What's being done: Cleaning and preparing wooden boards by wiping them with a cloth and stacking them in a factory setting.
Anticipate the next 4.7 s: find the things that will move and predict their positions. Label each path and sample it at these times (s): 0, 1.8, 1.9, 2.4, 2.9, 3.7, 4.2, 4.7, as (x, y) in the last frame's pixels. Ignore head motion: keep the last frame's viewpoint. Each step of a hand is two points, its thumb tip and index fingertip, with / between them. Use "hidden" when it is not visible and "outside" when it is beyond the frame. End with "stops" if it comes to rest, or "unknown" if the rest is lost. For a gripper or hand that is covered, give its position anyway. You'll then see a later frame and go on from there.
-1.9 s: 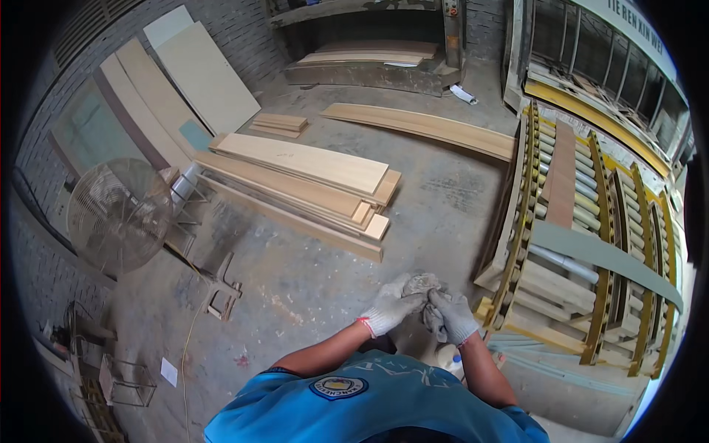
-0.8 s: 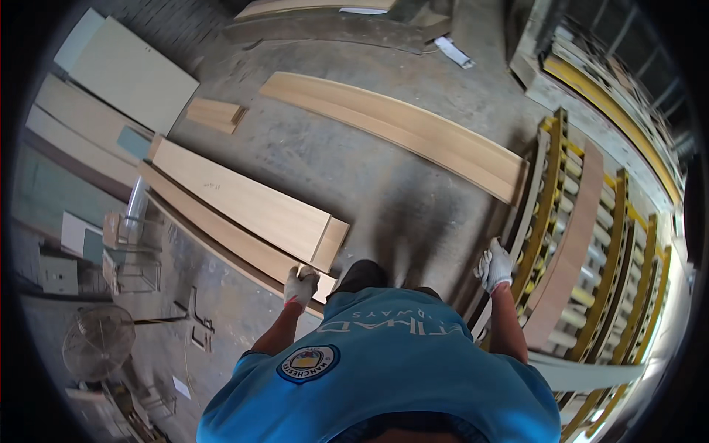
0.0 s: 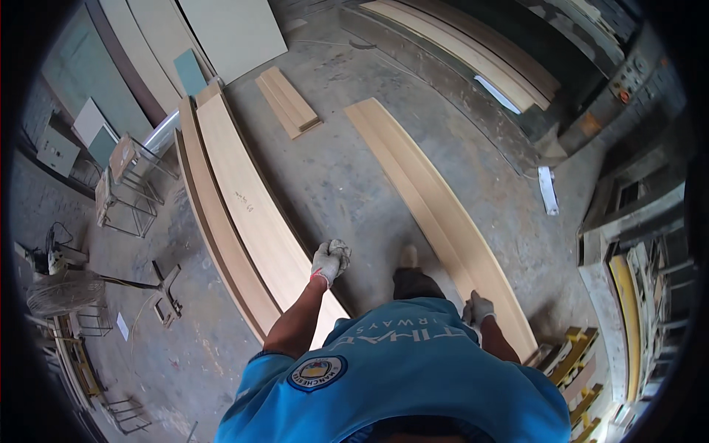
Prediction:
soiled brownish rag: (340, 254) (309, 43) (308, 37) (332, 24) (370, 12) (393, 10) (363, 0) (355, 4)
crumpled whitish rag: (469, 313) (384, 52) (381, 38) (379, 32) (342, 35) (387, 31) (359, 4) (350, 7)
left hand: (340, 246)/(341, 243) (309, 43)/(310, 42) (313, 38)/(313, 36) (334, 24)/(334, 25) (370, 12)/(370, 13) (392, 11)/(393, 10) outside/(365, 1) outside/(339, 2)
right hand: (473, 291)/(469, 305) (386, 47)/(383, 49) (385, 34)/(383, 36) (389, 30)/(383, 32) (353, 37)/(347, 35) (394, 28)/(400, 35) outside/(367, 3) (352, 4)/(354, 6)

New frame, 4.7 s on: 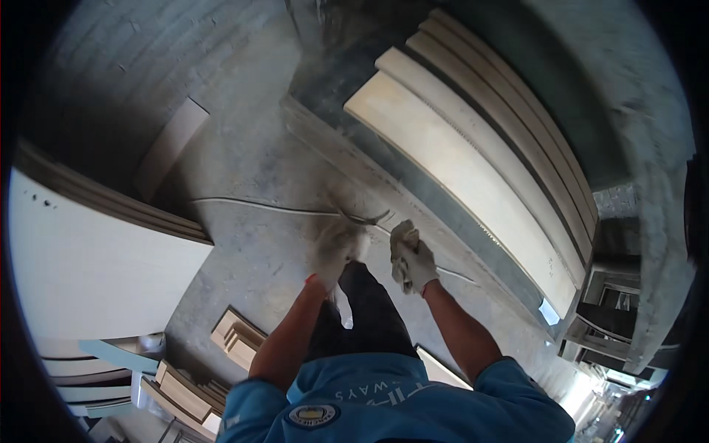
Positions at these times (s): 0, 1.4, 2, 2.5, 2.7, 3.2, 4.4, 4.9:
long wooden board marked WC T1: (504, 158) (468, 115) (467, 116) (462, 136) (462, 135) (464, 132) (465, 122) (465, 123)
soiled brownish rag: (405, 235) (458, 207) (460, 202) (455, 224) (453, 230) (454, 236) (459, 209) (460, 206)
left hand: (349, 240)/(349, 229) (379, 72)/(387, 57) (372, 77)/(383, 57) (354, 83)/(365, 61) (363, 80)/(363, 60) (365, 80)/(366, 60) (410, 67)/(407, 64) (393, 42)/(389, 42)
right hand: (401, 245)/(403, 243) (457, 204)/(464, 214) (460, 198)/(459, 205) (453, 220)/(457, 226) (449, 225)/(454, 231) (448, 230)/(453, 238) (456, 204)/(461, 213) (457, 198)/(460, 210)

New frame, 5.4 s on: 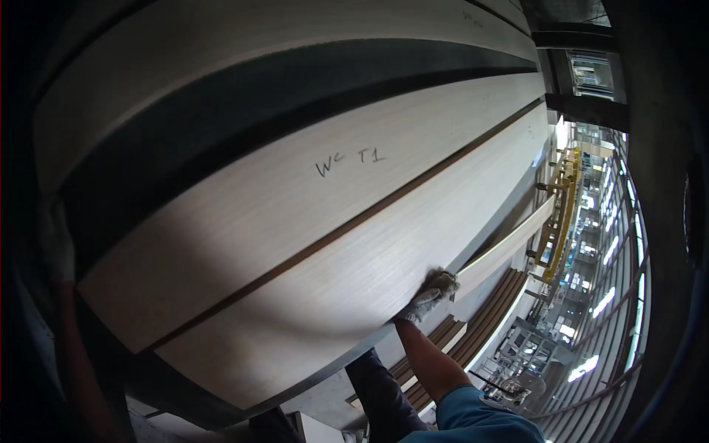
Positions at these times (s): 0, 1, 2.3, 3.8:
long wooden board marked WC T1: (343, 169) (343, 169) (336, 172) (507, 175)
soiled brownish rag: (443, 280) (440, 281) (441, 293) (424, 264)
left hand: (55, 208)/(51, 197) (61, 216)/(56, 203) (74, 269)/(65, 264) (136, 369)/(122, 361)
right hand: (441, 289)/(440, 280) (434, 286)/(436, 276) (434, 290)/(438, 275) (416, 279)/(416, 275)

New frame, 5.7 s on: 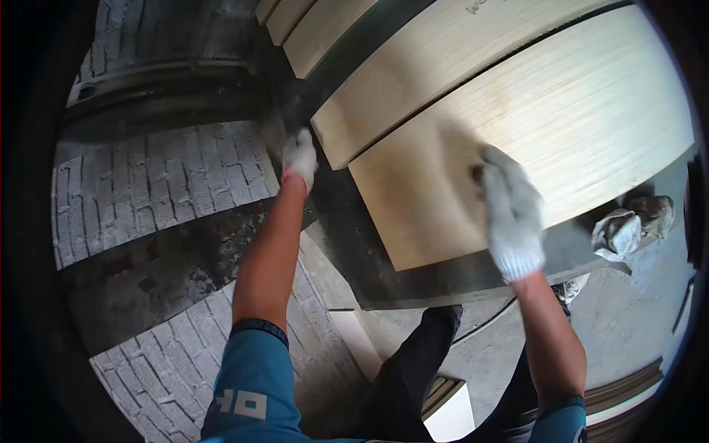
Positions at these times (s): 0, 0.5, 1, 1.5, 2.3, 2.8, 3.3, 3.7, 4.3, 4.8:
long wooden board marked WC T1: (465, 28) (461, 51) (473, 33) (468, 33) (499, 17) (526, 24) (542, 54) (582, 89) (615, 103) (667, 167)
left hand: (304, 135)/(308, 142) (337, 97)/(342, 103) (333, 99)/(336, 103) (328, 94)/(331, 95) (310, 102)/(328, 101) (313, 187)/(324, 178) (301, 211)/(305, 196) (329, 250)/(346, 238) (324, 259)/(348, 257) (367, 316)/(381, 299)
right hand: (495, 174)/(492, 155) (347, 161)/(348, 169) (343, 167)/(353, 175) (336, 170)/(348, 175) (374, 193)/(384, 178) (493, 104)/(481, 97) (530, 187)/(535, 163) (574, 252)/(575, 229) (576, 274)/(575, 256) (576, 367)/(576, 355)

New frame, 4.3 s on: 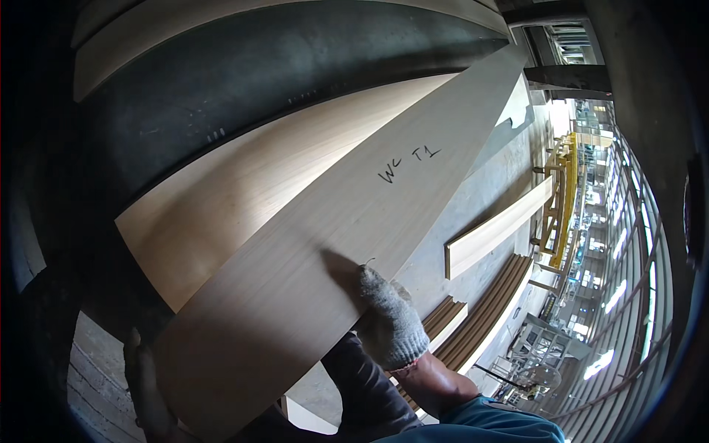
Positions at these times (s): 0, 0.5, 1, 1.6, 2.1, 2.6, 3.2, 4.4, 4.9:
long wooden board marked WC T1: (399, 183) (411, 203) (426, 224) (398, 214) (376, 178) (269, 98) (175, 27) (475, 19) (475, 19)
soiled brownish rag: (400, 217) (400, 217) (400, 217) (400, 217) (400, 217) (400, 217) (400, 217) (401, 217) (467, 252)
crumpled whitish rag: (368, 239) (368, 239) (368, 239) (368, 239) (368, 239) (368, 239) (368, 239) (376, 236) (452, 285)
left hand: (129, 345)/(137, 331) (195, 383)/(187, 361) (242, 389)/(267, 395) (214, 380)/(241, 384) (199, 377)/(203, 362) (76, 269)/(86, 260) (59, 60)/(70, 78) (375, 241)/(389, 207) (460, 266)/(454, 262)
right hand: (369, 274)/(350, 263) (398, 320)/(387, 317) (380, 308)/(363, 292) (365, 303)/(329, 282) (324, 270)/(309, 262) (249, 232)/(253, 234) (225, 177)/(230, 156) (369, 313)/(368, 306) (453, 298)/(448, 284)

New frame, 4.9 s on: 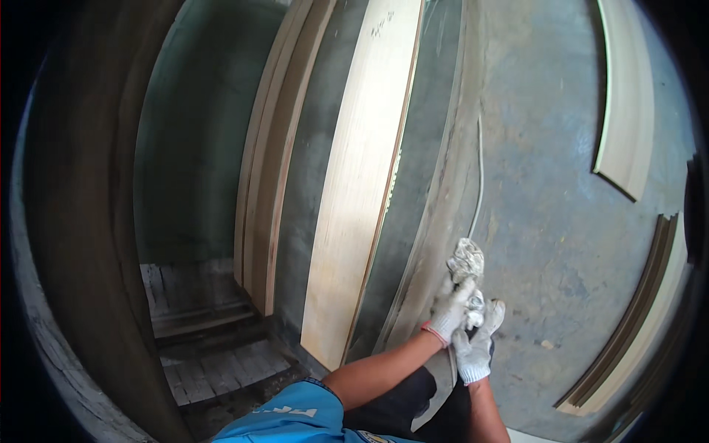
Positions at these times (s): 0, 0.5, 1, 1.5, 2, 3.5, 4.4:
soiled brownish rag: (466, 259) (441, 156) (349, 113) (307, 124) (318, 130) (330, 44) (341, 23)
crumpled whitish rag: (474, 309) (536, 248) (439, 85) (375, 39) (394, 39) outside outside
left hand: (471, 281)/(472, 276) (442, 175)/(441, 156) (357, 126)/(353, 116) (310, 134)/(310, 129) (316, 130)/(315, 131) (334, 46)/(330, 51) (336, 25)/(339, 28)
right hand: (457, 332)/(487, 302) (535, 262)/(546, 247) (447, 84)/(443, 81) (367, 31)/(365, 26) (382, 25)/(381, 20) outside outside

